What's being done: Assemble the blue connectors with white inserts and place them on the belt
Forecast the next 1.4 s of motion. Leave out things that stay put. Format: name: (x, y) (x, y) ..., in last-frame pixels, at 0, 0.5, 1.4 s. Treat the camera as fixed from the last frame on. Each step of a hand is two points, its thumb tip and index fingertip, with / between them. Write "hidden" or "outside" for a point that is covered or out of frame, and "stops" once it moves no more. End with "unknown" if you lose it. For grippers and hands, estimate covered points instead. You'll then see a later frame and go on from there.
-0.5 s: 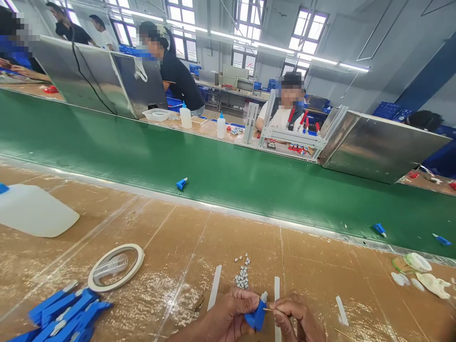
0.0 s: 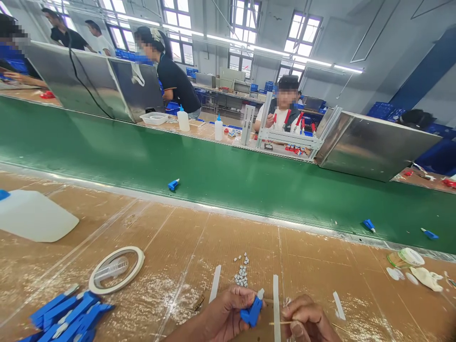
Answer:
blue connector with white tip: (254, 310) (227, 263) (227, 263)
left hand: (257, 295)/(261, 311) (230, 255)/(233, 256) (227, 252)/(236, 257)

